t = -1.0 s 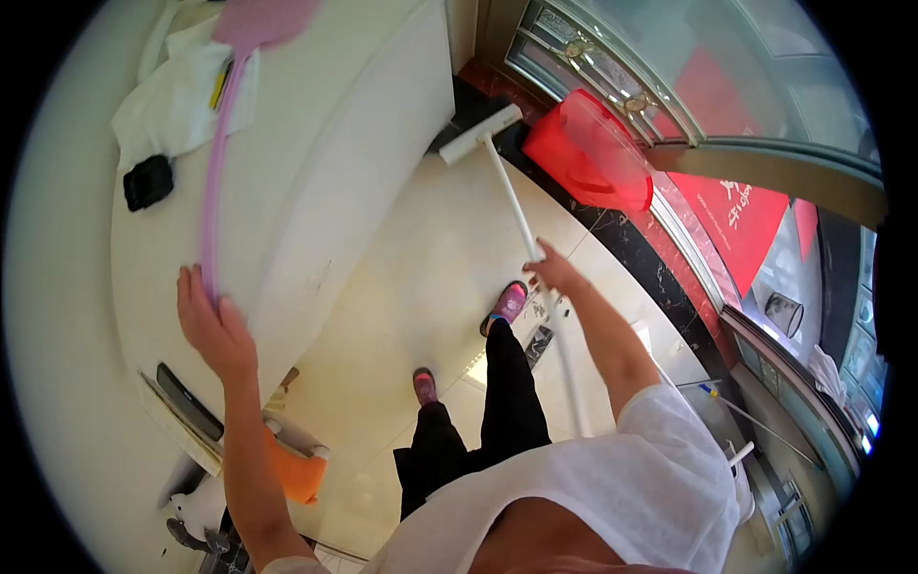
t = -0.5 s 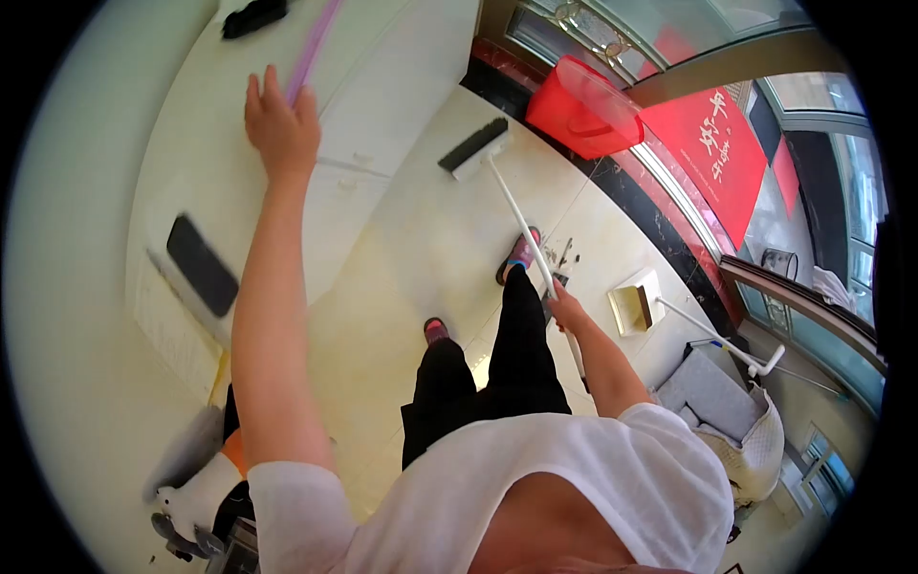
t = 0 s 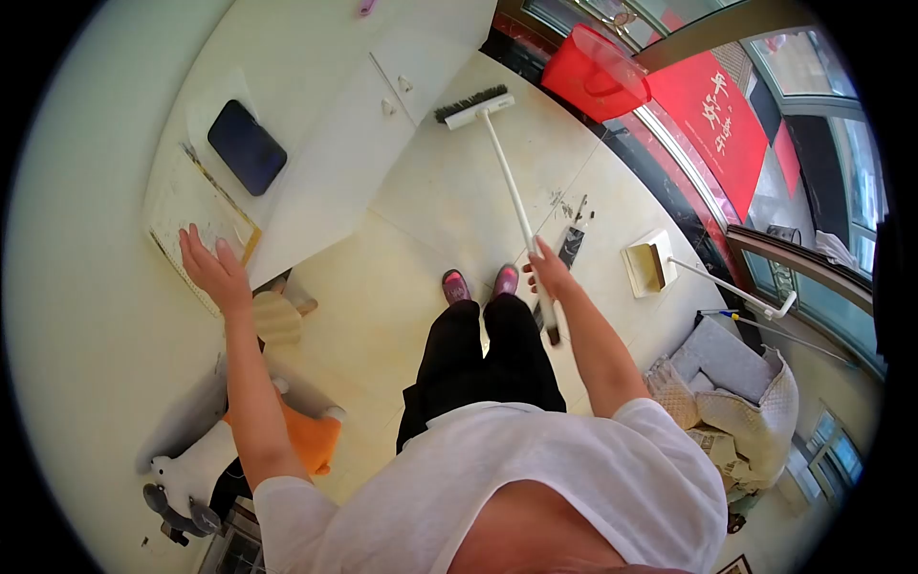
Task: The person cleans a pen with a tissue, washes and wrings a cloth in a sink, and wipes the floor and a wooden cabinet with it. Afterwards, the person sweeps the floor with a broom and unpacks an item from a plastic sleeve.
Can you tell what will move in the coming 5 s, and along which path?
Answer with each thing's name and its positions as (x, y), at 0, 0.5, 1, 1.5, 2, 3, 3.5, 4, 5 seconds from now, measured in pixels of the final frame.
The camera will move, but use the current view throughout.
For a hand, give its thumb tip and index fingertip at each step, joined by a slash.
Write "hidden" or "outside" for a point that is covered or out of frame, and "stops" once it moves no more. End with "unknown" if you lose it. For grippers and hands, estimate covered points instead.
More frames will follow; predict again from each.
white broom with dark bristles: (514, 194) (512, 268) (481, 260) (458, 301) (560, 322) (599, 255) (633, 221) (590, 207) (578, 199)
left hand: (223, 239)/(196, 224) (234, 222)/(214, 212) (231, 223)/(212, 214) (230, 221)/(213, 212) (230, 223)/(212, 213) (220, 223)/(201, 214) (480, 284)/(468, 259) (554, 283)/(552, 270) (550, 251)/(550, 237)
right hand: (531, 256)/(537, 239) (574, 356)/(575, 334) (554, 330)/(550, 308) (533, 372)/(527, 352) (601, 401)/(602, 381) (603, 357)/(614, 342) (641, 297)/(646, 297) (609, 289)/(615, 290) (583, 249)/(585, 249)

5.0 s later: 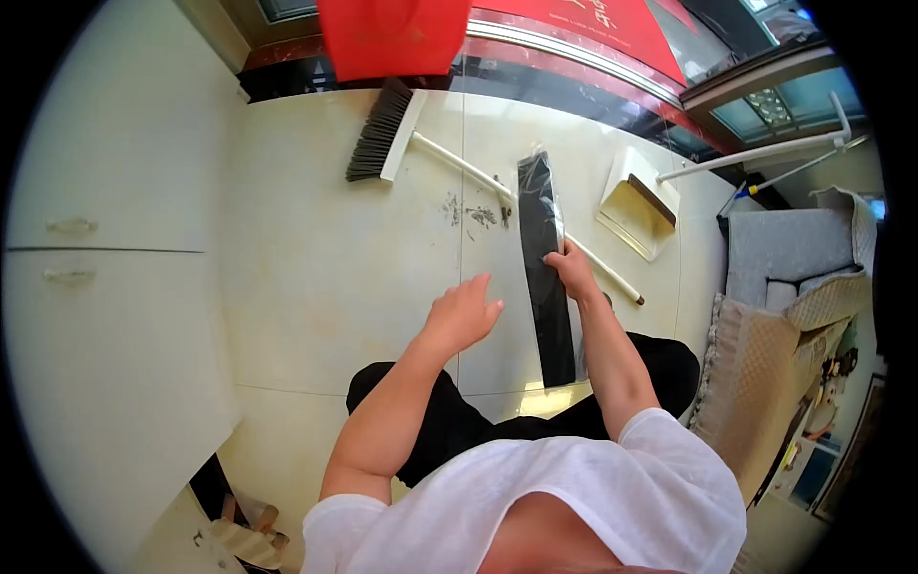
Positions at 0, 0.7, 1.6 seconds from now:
long black item in clear plastic sleeve: (545, 268) (443, 223) (488, 200)
left hand: (494, 303)/(479, 276) (443, 246)/(446, 247) (442, 246)/(444, 230)
right hand: (548, 254)/(551, 249) (464, 245)/(470, 197) (553, 150)/(543, 129)

